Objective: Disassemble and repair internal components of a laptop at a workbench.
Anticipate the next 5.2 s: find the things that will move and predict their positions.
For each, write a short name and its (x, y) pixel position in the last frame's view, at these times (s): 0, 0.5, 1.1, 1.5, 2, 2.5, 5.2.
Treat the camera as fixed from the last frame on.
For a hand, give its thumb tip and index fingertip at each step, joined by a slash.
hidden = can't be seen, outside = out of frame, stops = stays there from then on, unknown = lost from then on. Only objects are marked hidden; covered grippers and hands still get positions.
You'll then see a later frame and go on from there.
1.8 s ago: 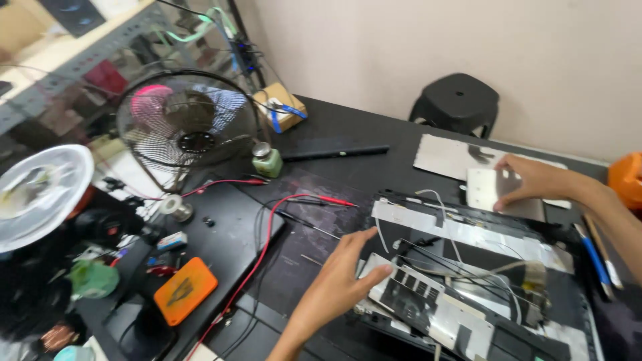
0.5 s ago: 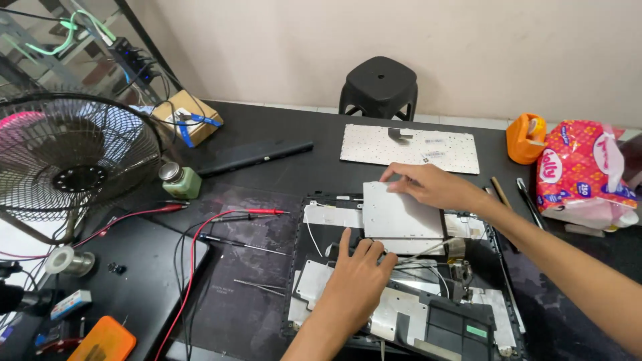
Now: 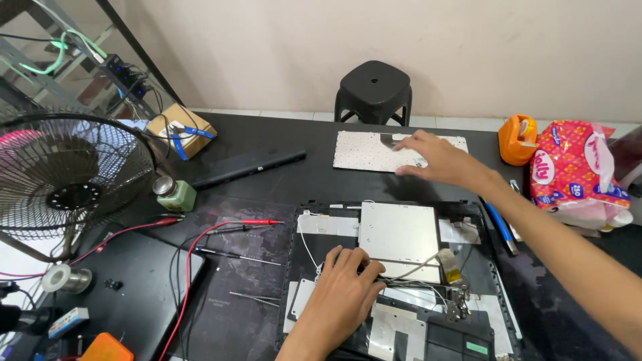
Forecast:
silver-backed laptop keyboard: (399, 152) (409, 154) (383, 243) (384, 253) (397, 266) (397, 266) (433, 292)
long black laptop battery: (249, 170) (249, 170) (249, 170) (250, 176) (376, 226) (392, 261) (443, 296)
black laptop chassis with loose parts: (399, 286) (399, 286) (399, 286) (399, 286) (399, 286) (399, 286) (431, 315)
left hand: (380, 290)/(377, 275) (266, 205)/(257, 194) (264, 183)/(249, 151) (264, 179)/(254, 158) (388, 238)/(382, 194) (403, 277)/(396, 232) unknown
right hand: (399, 177)/(396, 153) (413, 178)/(415, 134) (411, 289)/(391, 224) (418, 298)/(398, 237) (509, 254)/(496, 223) (504, 276)/(497, 250) (518, 275)/(475, 280)

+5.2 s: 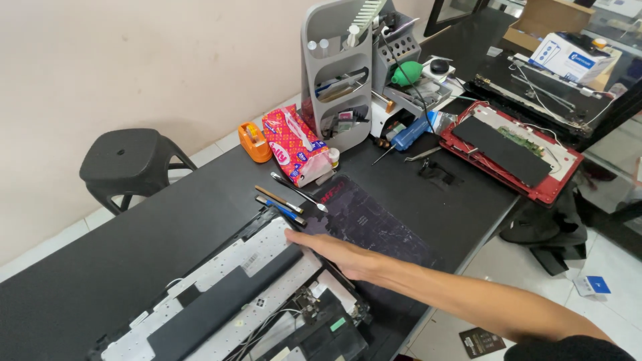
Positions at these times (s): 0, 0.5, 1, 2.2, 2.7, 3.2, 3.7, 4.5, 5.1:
silver-backed laptop keyboard: (226, 306) (321, 253) (361, 227) (358, 211) stops
long black laptop battery: (229, 304) (325, 247) (368, 223) (359, 211) stops
black laptop chassis with loose parts: (256, 316) (340, 277) (377, 257) (396, 233) stops
red laptop with black cover panel: (510, 150) (510, 150) (510, 150) (510, 150) (510, 150) (509, 171) (505, 172) (541, 174) (367, 193)
right hand: (290, 232)/(281, 254) (384, 188)/(370, 209) (422, 172)/(406, 196) (534, 174)/(521, 172) (557, 211)/(568, 211) (555, 210)/(539, 208) (548, 210)/(541, 206) (617, 212)/(595, 211) (450, 166)/(428, 168)

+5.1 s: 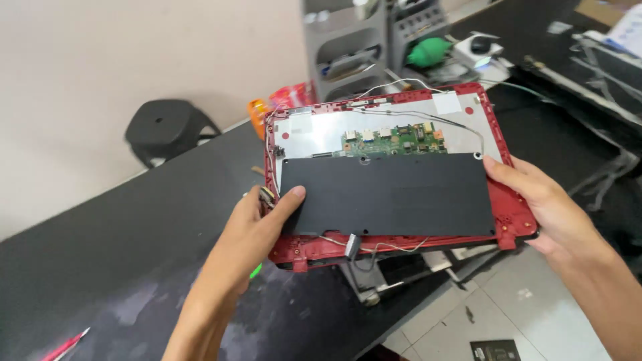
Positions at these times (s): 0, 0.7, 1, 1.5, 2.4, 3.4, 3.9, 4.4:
silver-backed laptop keyboard: (384, 199) (384, 199) (384, 199) (384, 199) (384, 199) (376, 221) (376, 226) (411, 236)
long black laptop battery: (384, 199) (384, 199) (384, 199) (384, 199) (384, 199) (379, 218) (378, 225) (416, 235)
black laptop chassis with loose parts: (411, 273) (411, 273) (411, 273) (411, 273) (411, 273) (393, 245) (396, 252) (430, 262)
red laptop with black cover panel: (393, 180) (229, 273) (232, 277) (234, 295) (203, 258) stops
left hand: (299, 190)/(297, 200) (145, 327)/(155, 326) (152, 328)/(156, 341) (168, 337)/(132, 335) (342, 285)/(310, 256) (307, 292)/(291, 287) (305, 293)/(300, 287) unknown
right hand: (493, 160)/(468, 160) (268, 242)/(272, 228) (267, 248)/(275, 237) (269, 263)/(268, 243) (496, 193)/(496, 179) (468, 197)/(462, 202) (470, 210)/(470, 211) (510, 235)/(512, 237)

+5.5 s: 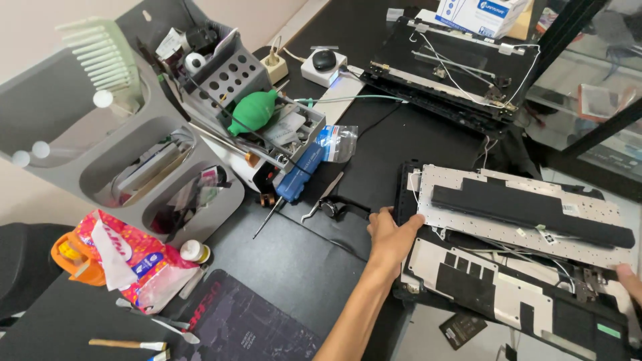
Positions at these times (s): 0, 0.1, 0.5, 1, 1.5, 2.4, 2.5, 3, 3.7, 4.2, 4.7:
silver-backed laptop keyboard: (527, 216) (529, 211) (513, 186) (472, 161) (449, 156) (365, 184) (365, 184) (365, 184) (365, 184) (365, 184) hidden
long black laptop battery: (530, 212) (532, 208) (516, 178) (475, 155) (449, 148) (345, 185) (345, 185) (345, 185) (345, 185) hidden hidden
black laptop chassis with loose parts: (517, 256) (519, 251) (505, 225) (464, 197) (436, 188) (366, 208) (366, 208) (366, 208) (366, 208) (366, 208) hidden
black wristwatch: (336, 209) (336, 209) (336, 209) (338, 186) (314, 202) (272, 229) (277, 222) (264, 225) (259, 231) (246, 210) (229, 197)
left hand: (423, 218)/(396, 210) (427, 212)/(399, 205) (421, 182)/(395, 172) (341, 223)/(343, 200) (317, 200)/(317, 195) (276, 223)/(274, 212) (273, 227)/(272, 214) (266, 237)/(258, 211) (244, 225)/(237, 207) (212, 342)/(205, 319) outside

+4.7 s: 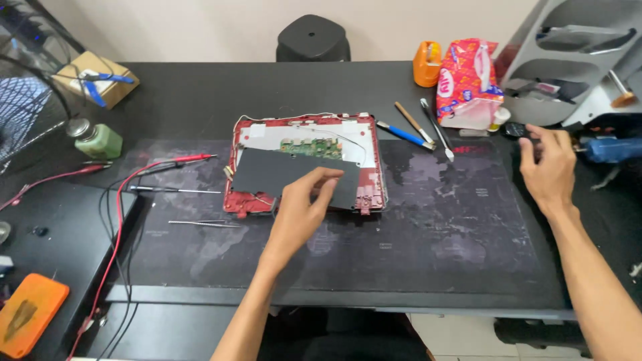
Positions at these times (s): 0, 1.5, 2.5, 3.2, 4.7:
metal tweezers: (204, 223) (191, 243) (146, 219) (97, 160) (75, 178)
left hand: (335, 181)/(340, 172) (195, 262)/(190, 244) (189, 244)/(182, 227) (180, 240)/(177, 229) (178, 241)/(176, 231)

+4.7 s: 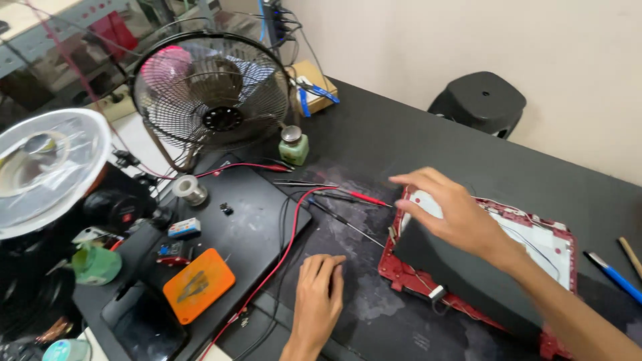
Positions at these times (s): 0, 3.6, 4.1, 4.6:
red laptop with black cover panel: (480, 266) (480, 266) (480, 266) (420, 290)
thin black-handled screwdriver: (343, 221) (342, 260) (333, 263) (330, 273)
left hand: (340, 270)/(342, 259) (353, 264)/(350, 259) (341, 272)/(341, 264) (339, 276)/(337, 268)

